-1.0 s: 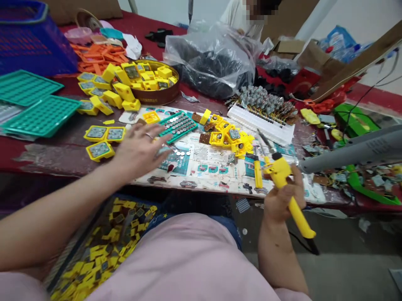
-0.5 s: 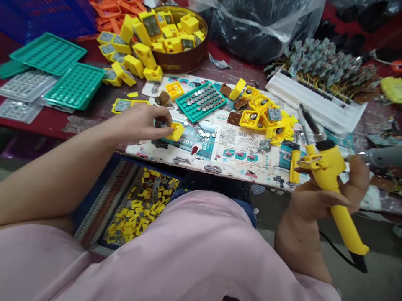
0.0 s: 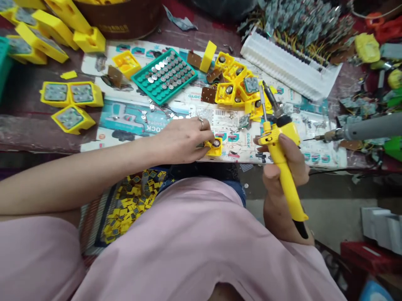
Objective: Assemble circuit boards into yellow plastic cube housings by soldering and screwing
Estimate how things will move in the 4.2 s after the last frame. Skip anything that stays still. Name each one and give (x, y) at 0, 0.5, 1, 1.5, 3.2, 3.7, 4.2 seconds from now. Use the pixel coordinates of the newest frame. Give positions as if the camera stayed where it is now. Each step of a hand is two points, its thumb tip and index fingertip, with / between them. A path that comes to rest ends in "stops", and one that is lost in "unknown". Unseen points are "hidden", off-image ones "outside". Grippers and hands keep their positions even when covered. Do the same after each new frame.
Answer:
yellow soldering gun: (281, 146) (261, 146) (236, 135) (257, 119) (236, 132) (317, 167) (313, 171)
yellow cube housing with circuit board: (214, 146) (212, 147) (215, 145) (213, 142) (216, 145) (216, 144) (212, 137)
left hand: (207, 145)/(209, 143) (209, 140)/(208, 141) (203, 150)/(207, 144) (209, 139)/(207, 143) (210, 136)/(208, 132) (212, 133)/(210, 134) (208, 131)/(207, 128)

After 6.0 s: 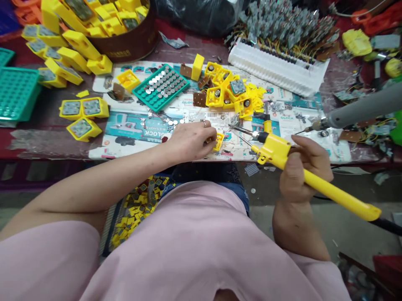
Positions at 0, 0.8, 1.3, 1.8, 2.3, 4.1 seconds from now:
yellow soldering gun: (286, 161) (257, 166) (252, 165) (251, 166) (262, 167) hidden
left hand: (213, 140)/(210, 140) (211, 141)/(209, 143) (211, 140)/(210, 144) (211, 142)/(210, 145) (212, 141)/(209, 144) (211, 145)/(216, 149)
right hand: (286, 155)/(294, 137) (244, 165)/(255, 170) (241, 165)/(251, 171) (239, 166)/(250, 174) (251, 167)/(256, 165) unknown

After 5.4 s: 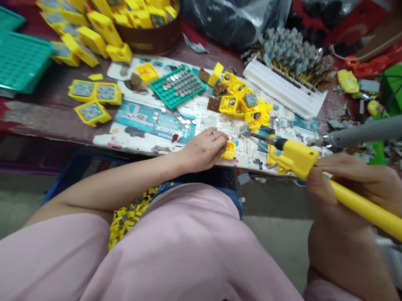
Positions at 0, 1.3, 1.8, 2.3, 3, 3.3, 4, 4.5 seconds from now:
yellow soldering gun: hidden hidden (293, 169) (310, 177) (290, 171) (297, 171) (283, 178) (264, 178)
yellow cube housing with circuit board: (228, 150) (219, 112) stops
yellow cube housing with circuit board: (147, 74) (131, 49) (192, 101) (227, 139) (219, 147) (221, 148) (231, 146) (229, 148)
left hand: (224, 145)/(222, 149) (141, 64)/(135, 44) (185, 93)/(212, 99) (225, 138)/(226, 132) (215, 142)/(212, 144) (220, 141)/(217, 143) (223, 138)/(220, 137) (223, 139)/(220, 137)

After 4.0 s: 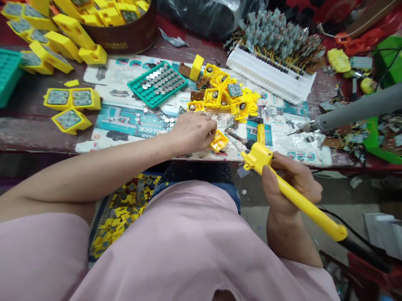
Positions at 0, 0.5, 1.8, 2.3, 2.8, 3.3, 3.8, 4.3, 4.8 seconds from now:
yellow soldering gun: (269, 169) (251, 170) (284, 166) (289, 163) (287, 169) (287, 173) (289, 172) (255, 172) (248, 173)
yellow cube housing with circuit board: (219, 141) (218, 144) hidden hidden hidden (182, 96) stops
yellow cube housing with circuit board: (212, 98) (212, 98) (212, 98) (214, 85) (196, 92) (217, 129) (211, 145) (213, 149) (213, 148)
left hand: (211, 134)/(208, 133) (211, 134)/(208, 133) (198, 92)/(203, 86) (203, 67)/(206, 71) (215, 106)/(201, 113) (219, 123)/(206, 122) (206, 136)/(205, 137) (206, 141)/(204, 141) (205, 139)/(202, 140)
right hand: (260, 167)/(274, 155) (242, 169)/(250, 172) (279, 162)/(288, 155) (286, 160)/(294, 153) (284, 165)/(291, 159) (286, 168)/(295, 162) (288, 168)/(301, 159) (247, 172)/(255, 172) (240, 173)/(249, 176)

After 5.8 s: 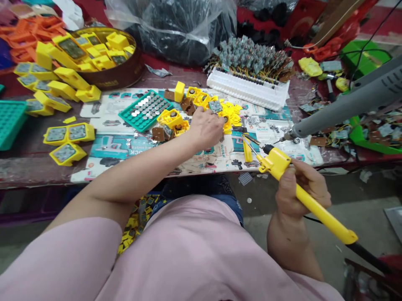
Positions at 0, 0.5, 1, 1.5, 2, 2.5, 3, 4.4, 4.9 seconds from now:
yellow soldering gun: (285, 174) (269, 177) (239, 187) (224, 190) (260, 180) (262, 173) (279, 170) (224, 151) (260, 185)
yellow cube housing with circuit board: (225, 124) (194, 163) (196, 164) (197, 164) (195, 164) (188, 137) stops
yellow cube housing with circuit board: (215, 107) (215, 107) (215, 107) (215, 107) (215, 107) (215, 106) (210, 155) (201, 162) (201, 161)
left hand: (225, 129)/(219, 127) (193, 152)/(191, 153) (194, 155)/(192, 158) (196, 155)/(193, 156) (197, 170)/(205, 150) (216, 114)/(214, 98) (206, 156)/(218, 146) (194, 160)/(193, 154) (197, 159)/(192, 154)
right hand: (280, 170)/(293, 161) (270, 175)/(274, 165) (234, 189)/(238, 182) (220, 190)/(224, 194) (254, 180)/(265, 172) (258, 170)/(266, 161) (271, 179)/(286, 157) (205, 173)/(208, 155) (261, 192)/(261, 164)

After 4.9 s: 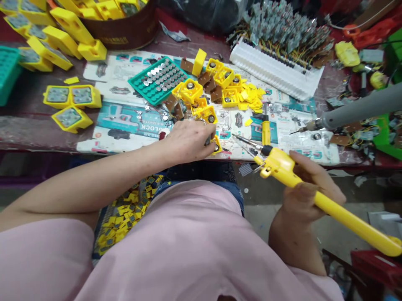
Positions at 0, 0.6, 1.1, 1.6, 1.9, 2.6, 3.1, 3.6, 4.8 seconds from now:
yellow soldering gun: (290, 176) (248, 178) (246, 180) (283, 162) (285, 158) (294, 161) (279, 174) (254, 179) (283, 164)
yellow cube housing with circuit board: (214, 145) (212, 146) (212, 147) (207, 130) (202, 122) (190, 104) (190, 104) (190, 104) hidden
yellow cube housing with circuit board: (224, 76) (224, 76) (224, 76) (224, 76) (224, 76) (237, 16) (218, 146) (219, 146) (201, 104)
left hand: (212, 142)/(206, 137) (210, 144)/(204, 136) (209, 144)/(204, 141) (204, 135)/(208, 113) (212, 84)/(211, 52) (236, 52)/(232, 41) (214, 145)/(211, 133) (214, 140)/(209, 136) (205, 109)/(202, 96)
right hand: (292, 183)/(293, 154) (240, 180)/(247, 183) (239, 178)/(246, 183) (273, 164)/(292, 153) (277, 160)/(290, 152) (284, 160)/(302, 151) (268, 175)/(292, 162) (244, 180)/(256, 182) (277, 164)/(290, 156)

